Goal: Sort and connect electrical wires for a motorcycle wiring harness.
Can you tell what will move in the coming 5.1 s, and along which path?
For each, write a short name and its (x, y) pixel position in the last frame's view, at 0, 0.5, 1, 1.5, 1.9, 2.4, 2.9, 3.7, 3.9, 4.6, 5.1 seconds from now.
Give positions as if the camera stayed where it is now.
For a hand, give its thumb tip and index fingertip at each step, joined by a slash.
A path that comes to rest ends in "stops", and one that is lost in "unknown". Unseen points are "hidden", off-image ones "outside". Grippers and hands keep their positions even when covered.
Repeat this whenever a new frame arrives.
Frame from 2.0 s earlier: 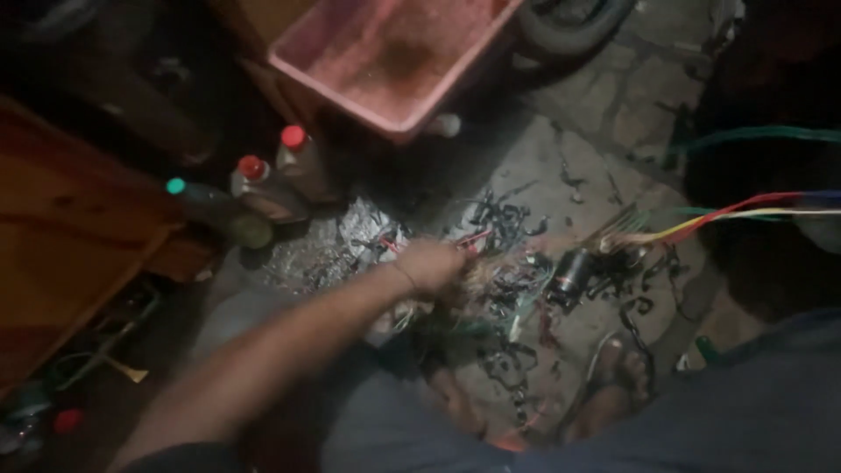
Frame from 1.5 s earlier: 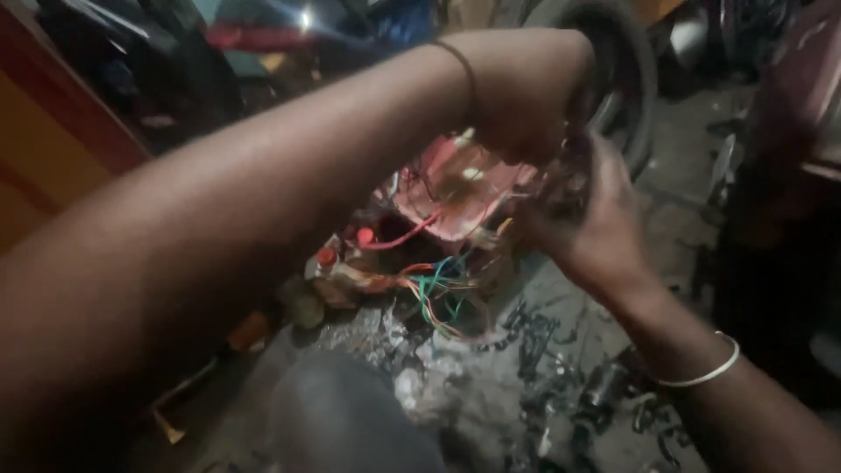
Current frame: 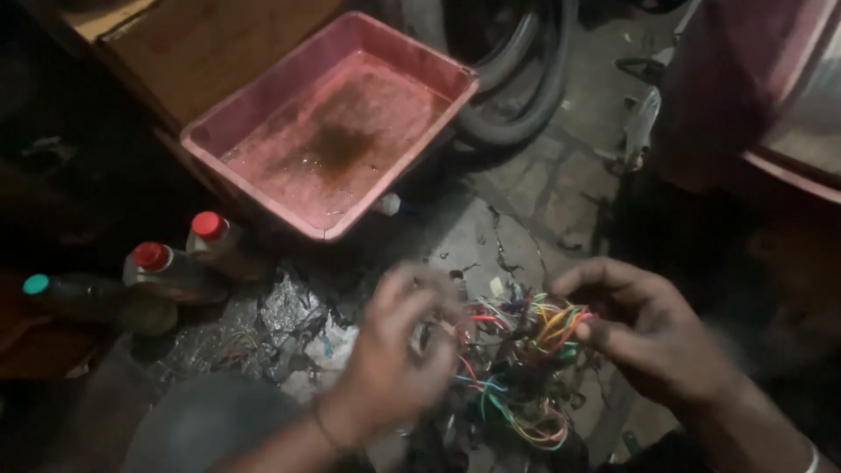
multicolored wiring harness: (515, 348) (528, 349) (509, 370) (465, 411) (483, 399) (532, 416) (534, 412) (502, 381) (525, 376) (571, 384) (511, 387)
left hand: (459, 336)/(466, 325) (506, 359)/(512, 324) (472, 335)/(473, 337) (456, 392)/(484, 353) (451, 350)/(448, 323) (458, 367)/(468, 348) (472, 331)/(464, 300) (479, 371)/(480, 348) (496, 368)/(493, 364) (519, 399)/(535, 451) (496, 412)/(506, 455)
right hand: (575, 328)/(557, 296) (566, 336)/(565, 338) (578, 345)/(572, 330) (502, 391)/(481, 340) (513, 390)/(496, 374) (542, 366)/(518, 358) (553, 369)/(533, 371) (533, 388)/(525, 346) (583, 370)/(550, 332) (611, 464)/(583, 417) (566, 464)/(536, 418)

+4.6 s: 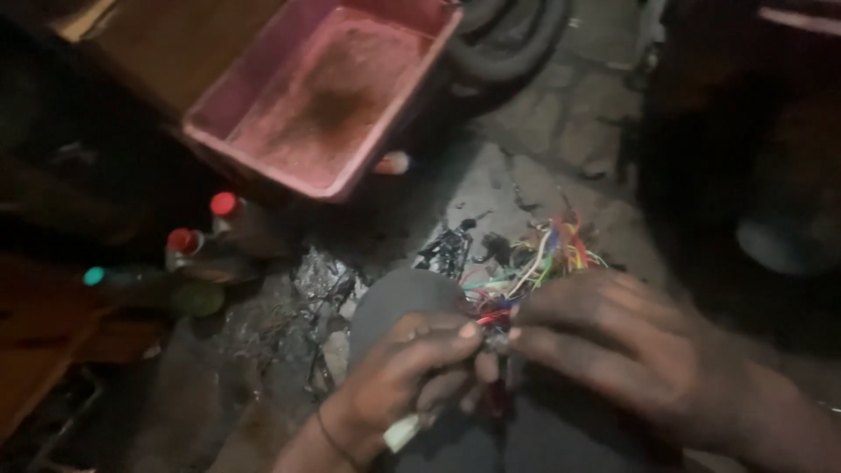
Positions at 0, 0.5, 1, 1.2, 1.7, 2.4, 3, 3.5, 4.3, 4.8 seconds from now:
multicolored wiring harness: (515, 302) (463, 317) (469, 359) (476, 361) (479, 359) (524, 364) (512, 334) (495, 324) (521, 357) (474, 352)
left hand: (468, 326)/(490, 375) (446, 343)/(464, 382) (457, 407)/(467, 407) (445, 410)/(457, 372) (471, 324)/(482, 341) (482, 365)/(500, 340) (494, 325)/(500, 329) (485, 323)/(494, 345) (490, 359)/(504, 324) (473, 319)/(481, 330)
right hand: (556, 376)/(516, 332) (523, 383)/(488, 343) (502, 362)/(490, 361) (489, 360)/(482, 369) (523, 374)/(510, 320) (529, 320)/(519, 335) (518, 322)/(508, 274) (523, 332)/(512, 304) (503, 302)/(499, 301) (502, 347)/(474, 307)

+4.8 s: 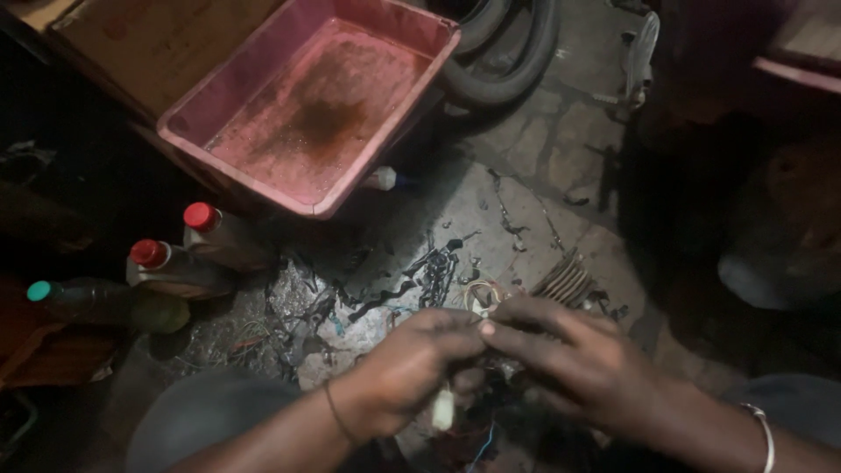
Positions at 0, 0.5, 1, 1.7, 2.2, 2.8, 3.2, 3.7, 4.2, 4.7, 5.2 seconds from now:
multicolored wiring harness: (489, 374) (498, 373) (524, 386) (485, 363) (485, 369) (522, 384) (499, 377) (491, 385) (511, 364) (521, 370) (467, 380)
strip of black electrical tape: hidden hidden hidden hidden (522, 409) (518, 373) (515, 350) (530, 338) (544, 327) (534, 335) (523, 343)
left hand: (487, 339)/(495, 351) (488, 336)/(498, 334) (481, 386)/(528, 330) (487, 343)/(500, 362) (477, 321)/(476, 323) (486, 385)/(514, 346) (485, 348)/(481, 366) (477, 364)/(510, 350) (481, 374)/(491, 352) (489, 384)/(514, 346) (467, 333)/(471, 351)
right hand: (517, 370)/(493, 329) (550, 334)/(522, 325) (492, 326)/(478, 326) (511, 378)/(495, 339) (534, 398)/(515, 369) (509, 284)/(511, 279) (524, 358)/(499, 292) (520, 389)/(497, 362) (522, 321)/(515, 319) (502, 333)/(498, 332) (516, 395)/(481, 348)

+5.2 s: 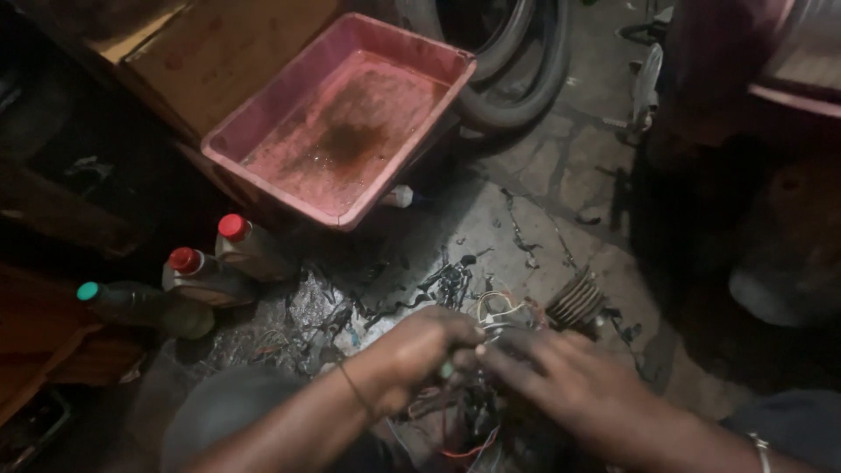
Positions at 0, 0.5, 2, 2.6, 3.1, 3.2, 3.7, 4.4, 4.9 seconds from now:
multicolored wiring harness: (476, 378) (492, 392) (501, 380) (508, 371) (473, 362) (471, 359) (486, 355) (486, 359) (514, 359)
strip of black electrical tape: (528, 343) (517, 350) (546, 327) (507, 334) (478, 339) (481, 339) (528, 354) (541, 331) (536, 295)
left hand: (476, 335)/(480, 351) (490, 358)/(490, 339) (490, 358)/(489, 360) (478, 366)/(496, 333) (470, 314)/(470, 346) (467, 313)/(475, 344) (475, 327)/(474, 341) (465, 339)/(484, 304) (485, 355)/(504, 330)
right hand: (522, 394)/(489, 348) (541, 379)/(528, 361) (532, 317)/(519, 307) (493, 327)/(490, 337) (481, 366)/(473, 362) (481, 363)/(474, 372) (532, 336)/(526, 354) (569, 308)/(550, 325) (554, 273)/(539, 287)

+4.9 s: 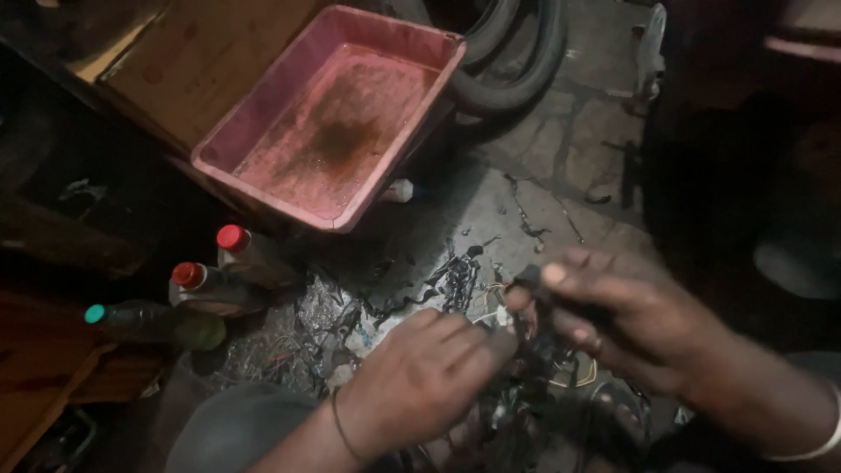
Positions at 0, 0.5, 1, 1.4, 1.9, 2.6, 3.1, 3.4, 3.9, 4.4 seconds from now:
multicolored wiring harness: (519, 368) (508, 367) (486, 364) (482, 357) (498, 355) (511, 353) (488, 353) (477, 356) (483, 351) (512, 355)
strip of black electrical tape: (539, 296) (489, 313) (525, 295) (621, 223) (558, 301) (561, 286) (569, 290) (557, 306) (539, 331) (597, 199)
left hand: (488, 364)/(506, 337) (490, 374)/(498, 366) (475, 323)/(492, 294) (457, 321)/(459, 300) (479, 342)/(475, 323) (500, 386)/(515, 365) (456, 307)/(460, 306) (462, 312)/(464, 341) (456, 335)/(466, 322) (481, 406)/(512, 373)
right hand: (557, 271)/(542, 287) (545, 299)/(516, 297) (521, 295)/(505, 304) (593, 248)/(605, 208) (529, 332)/(524, 300) (530, 253)/(498, 269) (515, 302)/(515, 280) (485, 363)/(495, 329) (527, 350)/(526, 349) (590, 237)/(596, 217)

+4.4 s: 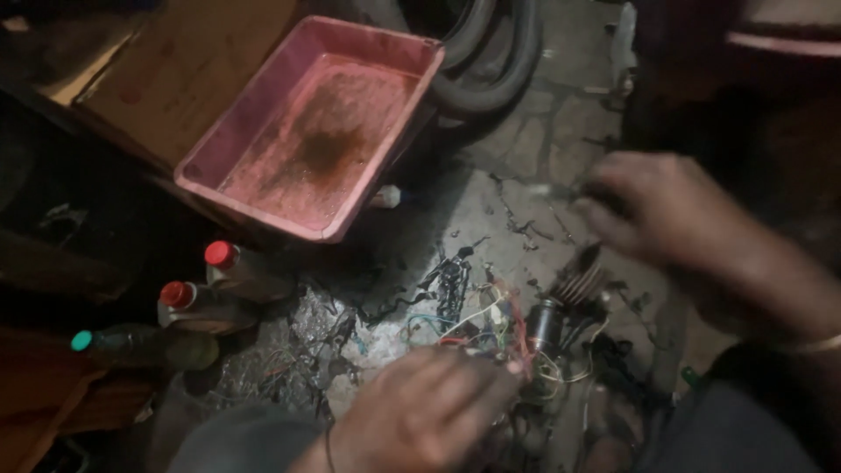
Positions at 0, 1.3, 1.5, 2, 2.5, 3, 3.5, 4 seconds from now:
multicolored wiring harness: (506, 348) (475, 367) (478, 370) (471, 361) (472, 369) (466, 359) (469, 360) (462, 365)
left hand: (479, 400)/(507, 365) (447, 349)/(446, 334) (450, 358)/(448, 353) (472, 374)/(461, 318) (451, 335)/(459, 326) (441, 332)/(451, 310) (446, 347)/(447, 329) (445, 345)/(441, 344)
right hand: (574, 231)/(578, 212) (487, 336)/(476, 335) (484, 333)/(480, 337) (482, 322)/(478, 328) (486, 331)/(470, 319) (489, 337)/(473, 320) (490, 332)/(487, 334) (478, 350)/(471, 325)

